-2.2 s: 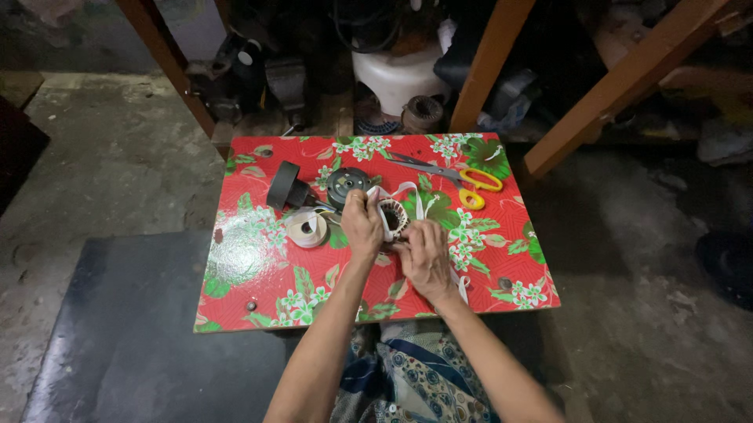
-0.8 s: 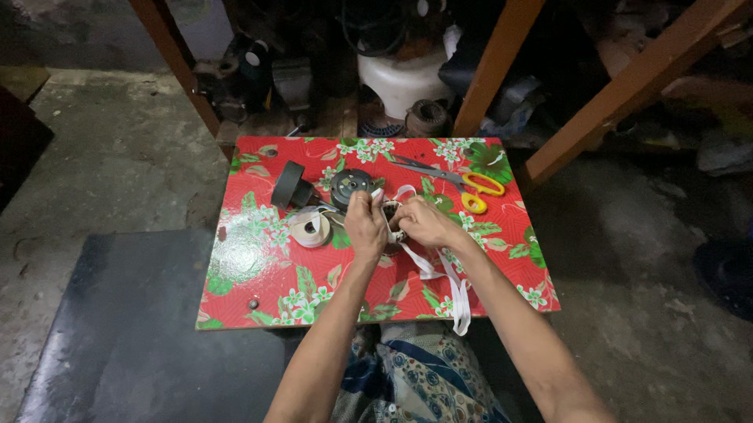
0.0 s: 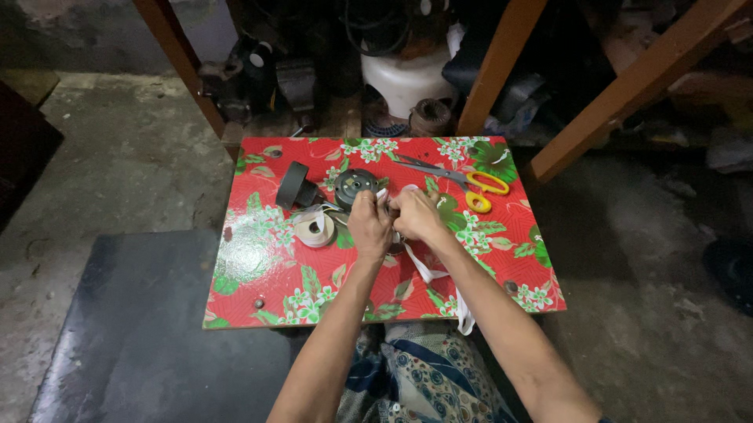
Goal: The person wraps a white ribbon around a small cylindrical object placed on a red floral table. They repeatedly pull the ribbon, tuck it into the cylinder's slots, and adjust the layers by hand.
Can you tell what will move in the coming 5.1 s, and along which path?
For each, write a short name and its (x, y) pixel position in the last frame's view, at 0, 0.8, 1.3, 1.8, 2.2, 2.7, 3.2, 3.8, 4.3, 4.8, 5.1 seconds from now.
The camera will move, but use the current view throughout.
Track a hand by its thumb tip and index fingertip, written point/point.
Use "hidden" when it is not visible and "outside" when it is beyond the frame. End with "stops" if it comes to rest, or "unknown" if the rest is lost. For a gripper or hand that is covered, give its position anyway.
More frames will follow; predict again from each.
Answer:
white ribbon: (428, 273) (438, 282) (428, 218) (433, 241) (426, 236) (443, 202) (446, 201) (425, 231) (422, 212) (433, 208) (428, 214)
left hand: (383, 195)/(375, 202) (382, 197)/(375, 203) (384, 198)/(377, 204) (383, 199)/(378, 201) (386, 196)/(377, 203) (383, 197)/(375, 201) (384, 196)/(376, 203) (384, 197)/(375, 203) (386, 199)/(379, 202) (386, 209)/(387, 206) (388, 212)/(388, 212)
right hand: (400, 220)/(397, 217) (399, 178)/(401, 179) (492, 80)/(508, 81) (418, 196)/(417, 190) (404, 190)/(414, 187) (458, 162)/(460, 152) (486, 154)/(481, 145) (443, 230)/(437, 251) (463, 178)/(437, 184) (445, 185)/(441, 168) (433, 178)/(446, 173)

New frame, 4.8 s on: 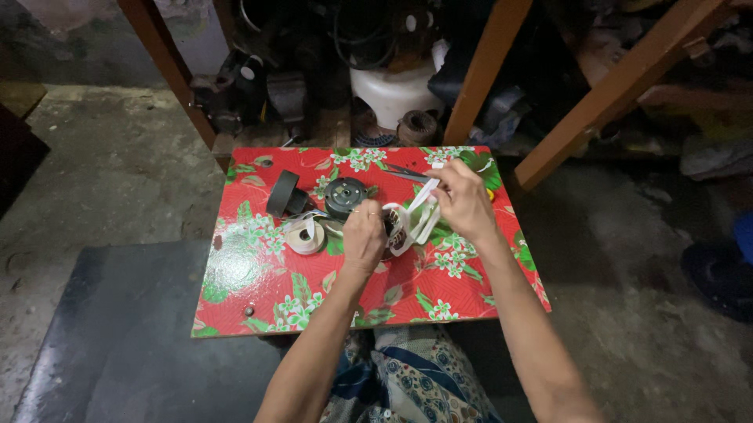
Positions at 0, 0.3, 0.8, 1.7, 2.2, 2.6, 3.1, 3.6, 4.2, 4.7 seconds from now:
white ribbon: (421, 214) (417, 220) (410, 197) (409, 220) (402, 223) (404, 232) (396, 247) (403, 246) (403, 253) (395, 218)
left hand: (377, 217)/(377, 214) (378, 220)/(378, 219) (378, 221)/(377, 220) (380, 221)/(380, 219) (381, 220)/(379, 218) (379, 219)/(378, 218) (376, 218)/(377, 215) (389, 224)/(393, 220) (395, 253)/(401, 242) (391, 268)/(395, 256)
right hand: (433, 192)/(428, 175) (421, 185)/(433, 180) (444, 125)/(465, 122) (417, 195)/(419, 177) (395, 226)/(399, 214) (415, 262)/(427, 258) (408, 258)/(417, 260) (405, 224)/(402, 218) (392, 200)/(396, 193) (403, 145)/(412, 143)

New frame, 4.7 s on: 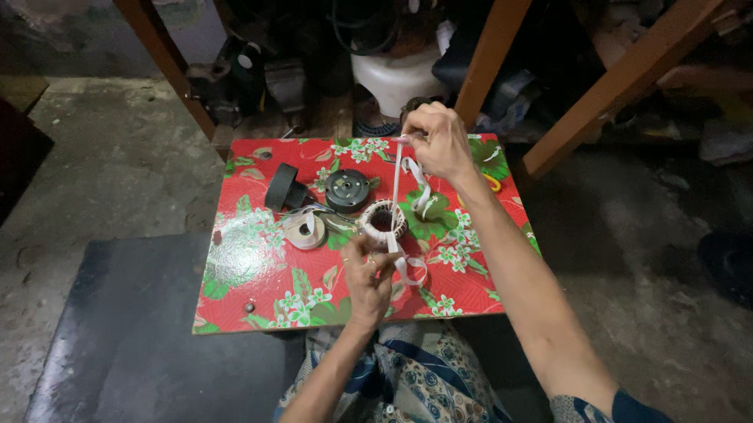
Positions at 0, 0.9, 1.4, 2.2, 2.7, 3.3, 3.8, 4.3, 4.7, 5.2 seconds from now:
white ribbon: (395, 214) (399, 251) (399, 250) (397, 240) (399, 204) (407, 178) (413, 173) stops
left hand: (392, 265)/(395, 254) (398, 263)/(399, 255) (404, 259)/(397, 252) (409, 259)/(408, 266) (405, 263)/(404, 268) (404, 268)/(398, 271) (406, 266)/(400, 264) (389, 262)/(388, 264) (400, 266)/(400, 267) (402, 257)/(393, 253)
right hand: (403, 138)/(413, 135) (392, 230)/(385, 224) (394, 229)/(393, 226) (379, 195)/(388, 191) (394, 119)/(411, 117) (391, 226)/(384, 217) (396, 231)/(394, 226) (393, 229)/(395, 225) (389, 225)/(394, 219) (382, 210)/(388, 201)

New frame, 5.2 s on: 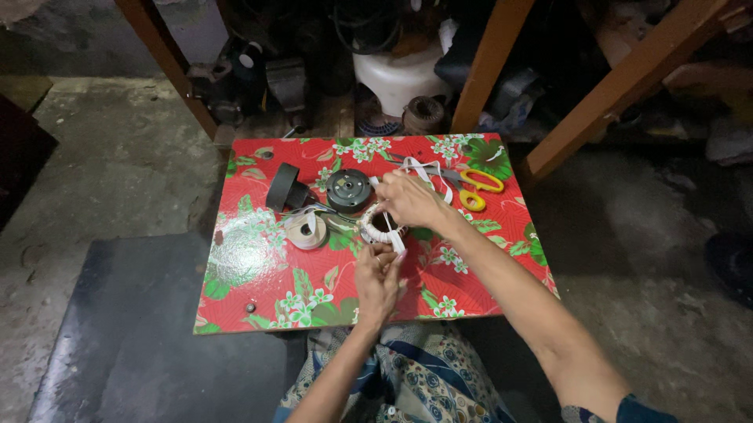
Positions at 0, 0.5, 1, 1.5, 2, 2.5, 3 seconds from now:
white ribbon: (415, 170) (383, 200) (383, 199) (386, 194) (403, 178) stops
left hand: (400, 256)/(391, 252) (397, 256)/(394, 247) (378, 240)/(375, 238) (389, 202)/(386, 200) (380, 198)/(377, 193) (377, 185)/(375, 187) (379, 169)/(381, 162)
right hand: (380, 209)/(386, 200) (376, 180)/(384, 174) (374, 175)/(382, 170) (380, 169)/(371, 158) (387, 217)/(381, 204) (384, 226)/(384, 220) (381, 214)/(387, 213)

